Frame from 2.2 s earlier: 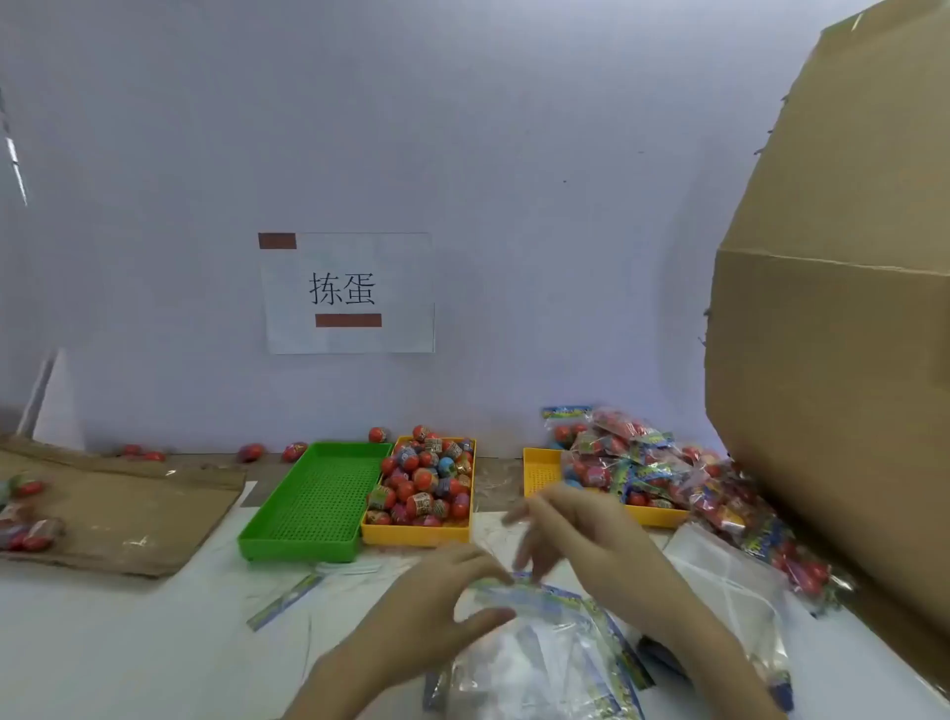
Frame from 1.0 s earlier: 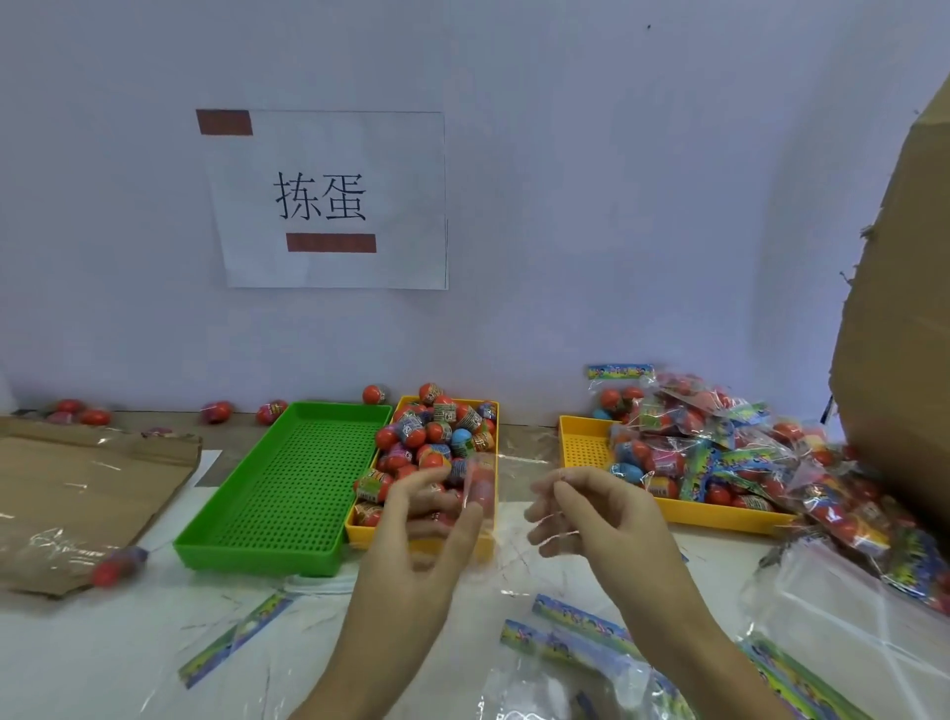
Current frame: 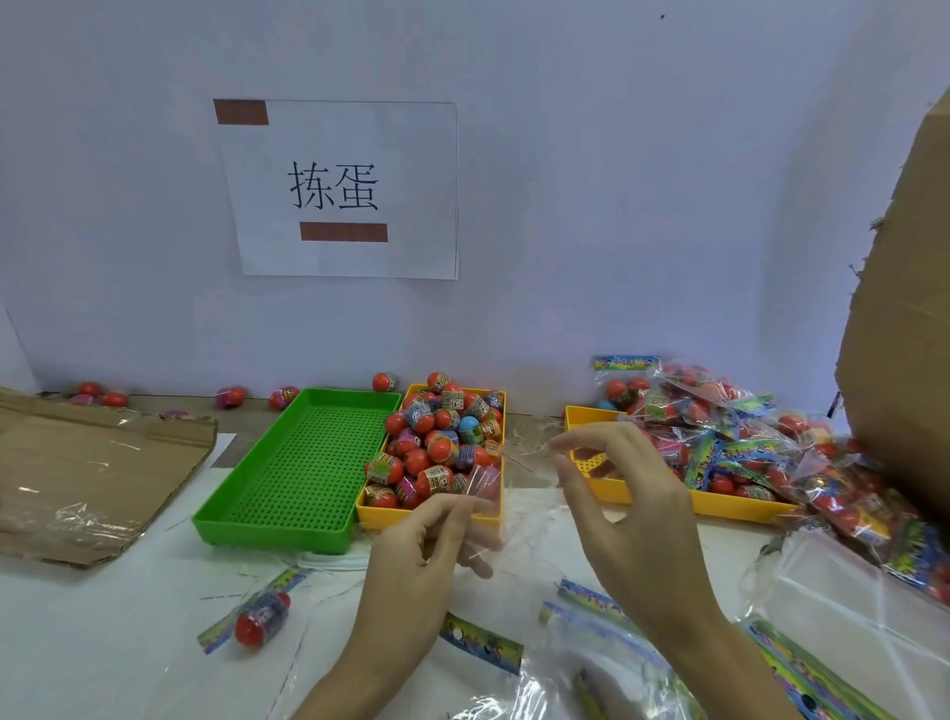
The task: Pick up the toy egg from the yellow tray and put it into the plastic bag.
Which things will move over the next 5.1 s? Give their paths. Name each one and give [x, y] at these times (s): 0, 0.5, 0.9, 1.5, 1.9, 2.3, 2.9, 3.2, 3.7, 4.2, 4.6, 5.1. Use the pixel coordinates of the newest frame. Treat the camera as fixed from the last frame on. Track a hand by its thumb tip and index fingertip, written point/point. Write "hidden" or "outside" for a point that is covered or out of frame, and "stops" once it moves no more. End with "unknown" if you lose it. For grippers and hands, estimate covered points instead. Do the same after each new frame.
clear plastic bag with colorful header: [502, 557] [489, 561] [471, 547] [462, 550] [440, 527] [402, 502] [399, 507] [414, 521] [426, 531] [432, 526] [436, 529] [438, 549]
red toy egg with green-gold wrapper: hidden hidden hidden hidden hidden hidden [513, 421] [507, 434] [469, 452] [441, 490] [404, 518] [418, 533]
left hand: [464, 501]/[488, 510] [503, 520]/[491, 492] [510, 539]/[482, 485] [517, 548]/[499, 495] [455, 501]/[439, 492] [415, 470]/[401, 468] [420, 473]/[397, 464] [453, 498]/[420, 478] [481, 515]/[449, 488] [473, 507]/[451, 480] [465, 510]/[451, 485] [485, 534]/[465, 477]
right hand: [556, 460]/[554, 450] [512, 505]/[514, 502] [495, 532]/[492, 522] [498, 528]/[481, 524] [535, 483]/[509, 462] [467, 454]/[447, 417] [512, 425]/[509, 410] [510, 444]/[505, 408] [470, 477]/[482, 444] [452, 492]/[453, 459] [442, 503]/[423, 505] [448, 513]/[440, 510]

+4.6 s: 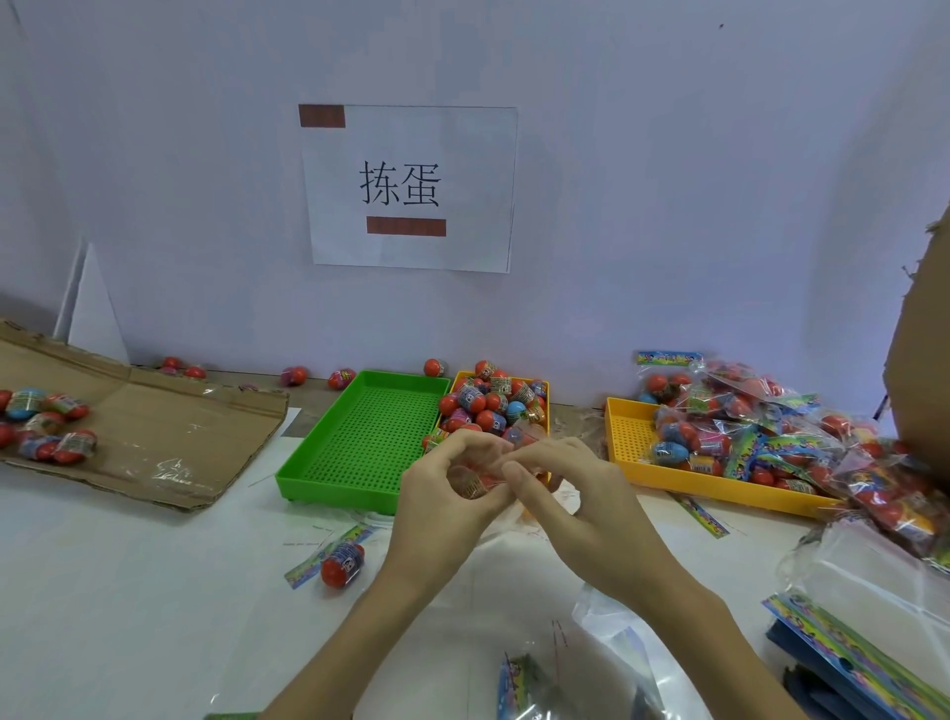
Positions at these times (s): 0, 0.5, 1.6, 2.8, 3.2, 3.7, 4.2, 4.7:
clear plastic bag with colorful header: [500, 490] [500, 508] [404, 419] [490, 472] [492, 477] [494, 492] [491, 501] [498, 504]
red toy egg with green-gold wrapper: [469, 481] [482, 493] [384, 445] hidden hidden hidden hidden hidden
red toy egg with blue wrapper: [343, 564] [343, 564] [348, 567] [549, 409] [534, 424] [528, 436] [523, 460] [519, 472]
left hand: [523, 477]/[512, 454] [544, 497]/[525, 447] [396, 396]/[359, 371] [515, 476]/[499, 432] [510, 467]/[502, 433] [493, 449]/[503, 430] [502, 452]/[509, 437] [502, 454]/[502, 437]
right hand: [510, 465]/[490, 468] [510, 477]/[502, 475] [336, 573]/[335, 542] [550, 436]/[549, 385] [539, 442]/[536, 397] [537, 448]/[531, 414] [515, 477]/[509, 442] [524, 462]/[516, 456]

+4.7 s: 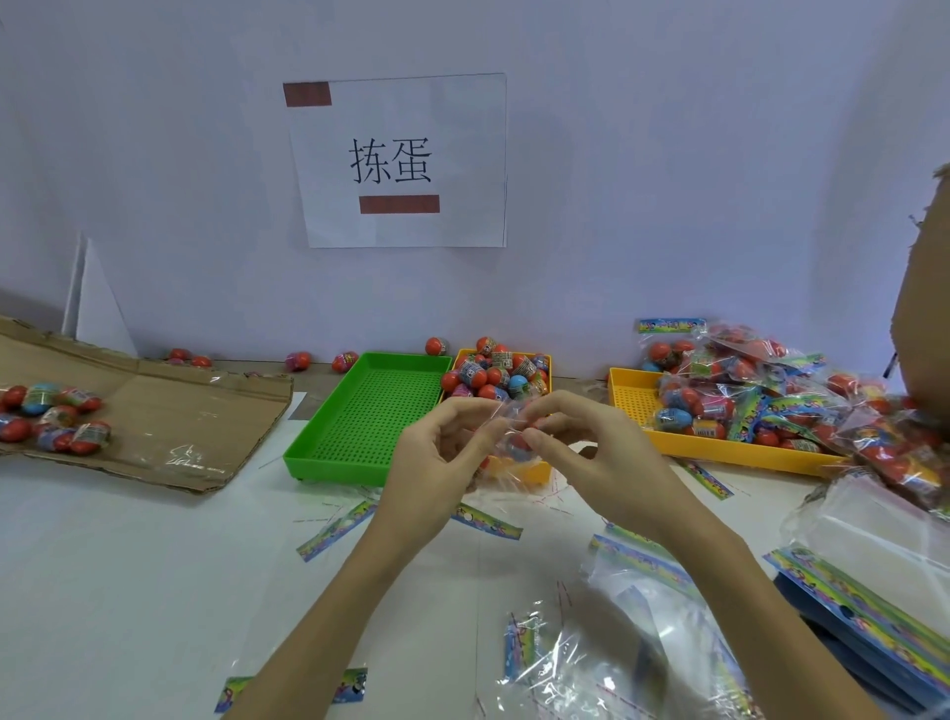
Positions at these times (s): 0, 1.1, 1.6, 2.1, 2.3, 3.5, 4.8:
clear plastic bag with colorful header: [499, 472] [492, 489] [494, 484] [502, 450] [507, 446] [495, 443] [458, 451]
red toy egg with green-gold wrapper: hidden [471, 481] [479, 480] [479, 465] [483, 460] hidden [444, 483]
red toy egg with blue wrapper: [518, 441] [521, 440] [518, 468] [519, 443] [518, 436] [516, 468] [478, 470]
left hand: [500, 423]/[501, 407] [500, 429]/[514, 415] [503, 439]/[508, 411] [492, 418]/[492, 397] [491, 418]/[490, 403] [513, 448]/[500, 422] [478, 425]/[461, 411]
right hand: [523, 431]/[515, 424] [523, 442]/[505, 421] [521, 442]/[511, 435] [541, 401]/[549, 367] [527, 410]/[517, 415] [515, 423]/[512, 418] [490, 447]/[487, 420]

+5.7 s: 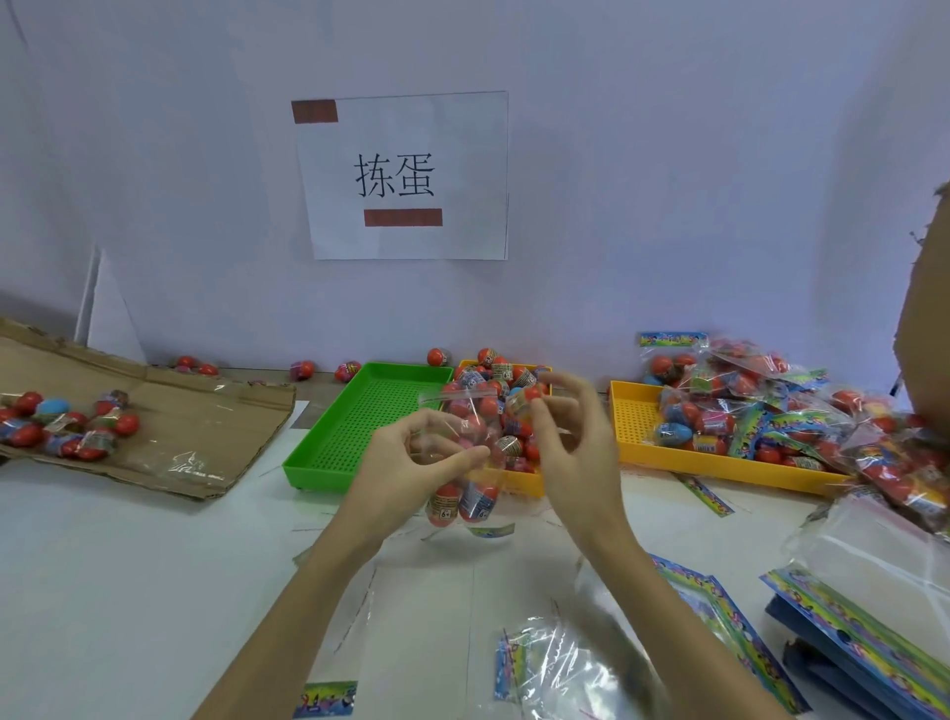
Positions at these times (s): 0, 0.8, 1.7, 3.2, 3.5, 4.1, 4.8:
clear plastic bag with colorful header: [466, 463] [486, 483] [447, 462] [479, 483] [480, 486] [480, 481] [503, 498]
red toy egg with green-gold wrapper: [444, 505] [469, 514] [435, 494] hidden hidden hidden [482, 522]
red toy egg with blue wrapper: [478, 499] [502, 511] [463, 486] [491, 502] [491, 505] [495, 507] [517, 529]
red toy egg with yellow wrapper: [527, 399] [485, 427] [423, 448] hidden hidden hidden [493, 484]
red toy egg with pink wrapper: hidden hidden hidden [477, 443] [475, 458] [499, 476] [521, 495]
left hand: [484, 455]/[467, 435] [516, 462]/[501, 422] [467, 433]/[445, 412] [507, 466]/[494, 424] [506, 469]/[497, 427] [498, 458]/[486, 434] [491, 447]/[524, 464]
right hand: [535, 402]/[538, 377] [493, 432]/[487, 409] [531, 437]/[512, 429] [505, 463]/[477, 426] [507, 462]/[480, 439] [518, 448]/[509, 436] [517, 439]/[512, 423]

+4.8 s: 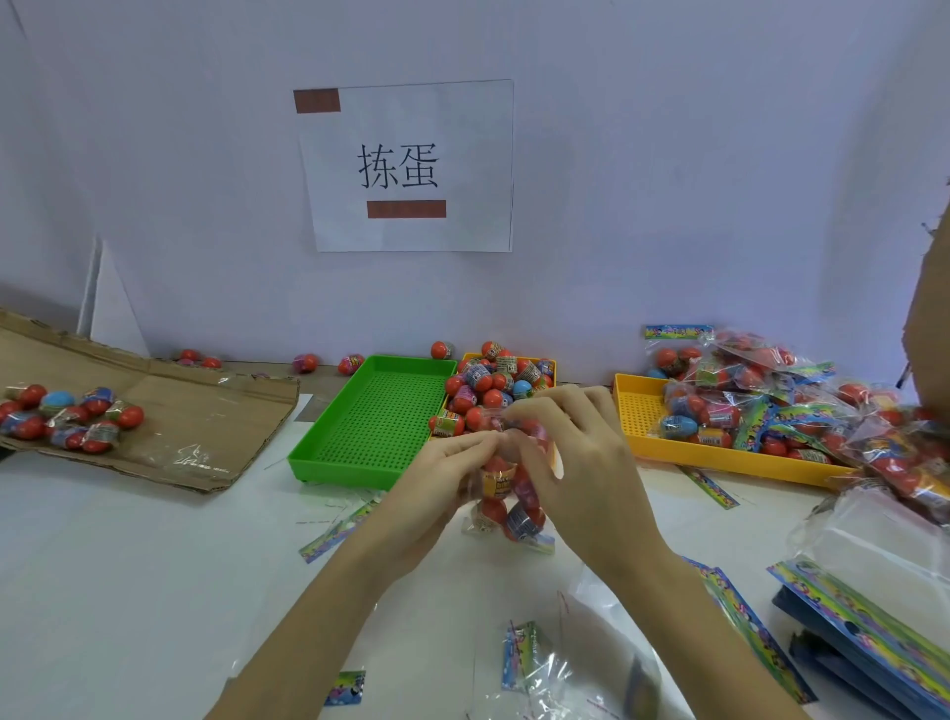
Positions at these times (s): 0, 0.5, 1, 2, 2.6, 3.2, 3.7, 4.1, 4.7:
clear plastic bag with colorful header: [509, 490] [510, 494] [512, 492] [514, 496] [488, 477] [489, 463] [486, 467] [488, 464] [499, 465]
red toy egg with green-gold wrapper: [488, 514] [489, 520] [488, 517] [491, 513] [469, 500] hidden hidden hidden hidden
red toy egg with blue wrapper: [522, 521] [523, 528] [523, 528] [522, 529] [500, 511] [500, 495] [497, 496] [499, 493] [512, 489]
red toy egg with yellow wrapper: [499, 477] [504, 483] [503, 482] [504, 484] [471, 468] [473, 463] [470, 459] [471, 458] [480, 454]
red toy egg with pink wrapper: [527, 487] [531, 495] [533, 494] [530, 499] [504, 476] [505, 463] [501, 463] [500, 461] [514, 458]
thin clear adhesive backing strip: hidden hidden [516, 420] [512, 431] [554, 407] [545, 411] hidden hidden hidden
left hand: [496, 439]/[530, 456] [492, 441]/[523, 450] [507, 429]/[507, 427] [506, 443]/[506, 436] [456, 422]/[458, 418] [449, 420]/[451, 416] [442, 418]/[444, 412] [451, 416]/[454, 410] [457, 430]/[460, 424]
right hand: [523, 431]/[517, 415] [521, 433]/[511, 412] [532, 421]/[526, 407] [518, 433]/[525, 424] [608, 390]/[615, 396] [547, 409]/[552, 408] [573, 444]/[572, 436] [532, 432]/[521, 418] [532, 425]/[530, 426]

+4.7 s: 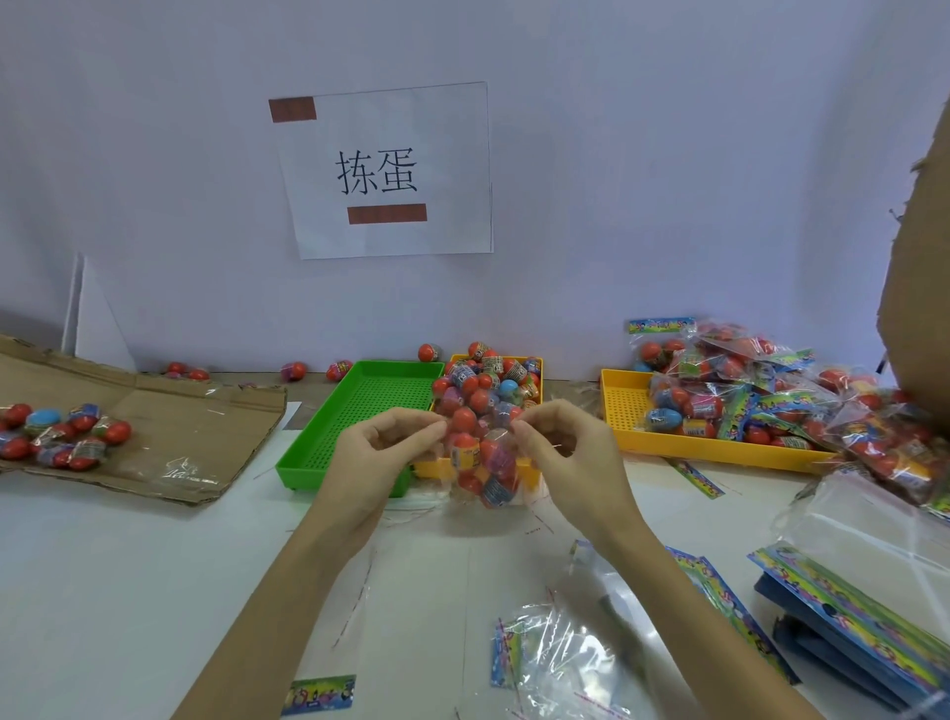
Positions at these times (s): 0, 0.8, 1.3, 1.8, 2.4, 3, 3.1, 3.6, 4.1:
clear plastic bag with colorful header: [484, 465] [492, 474] [493, 479] [493, 472] [491, 504] [484, 462] [485, 464] [466, 458] [497, 426]
red toy egg with green-gold wrapper: hidden [471, 500] [473, 505] [472, 494] [486, 539] [498, 493] [500, 495] [479, 469] [522, 434]
red toy egg with blue wrapper: [497, 488] [508, 498] [508, 504] [506, 490] [515, 515] [504, 457] [508, 461] [474, 435] [503, 401]
red toy egg with yellow wrapper: [465, 454] [472, 459] [474, 466] [472, 454] [461, 510] [457, 478] [458, 484] [434, 476] [486, 448]
red toy egg with pink wrapper: [499, 457] [509, 458] [512, 467] [506, 451] [491, 486] [465, 446] [468, 450] [436, 442] [467, 420]
left hand: [441, 432]/[445, 425] [441, 438]/[446, 417] [438, 451]/[453, 440] [459, 449]/[458, 433] [493, 456]/[492, 449] [459, 423]/[462, 429] [462, 422]/[467, 426] [429, 405]/[434, 428] [489, 467]/[475, 406]
right hand: [516, 424]/[514, 425] [541, 425]/[528, 417] [549, 441]/[531, 444] [527, 435]/[519, 428] [501, 448]/[494, 420] [523, 428]/[523, 433] [522, 429]/[520, 432] [506, 433]/[498, 442] [545, 419]/[537, 426]

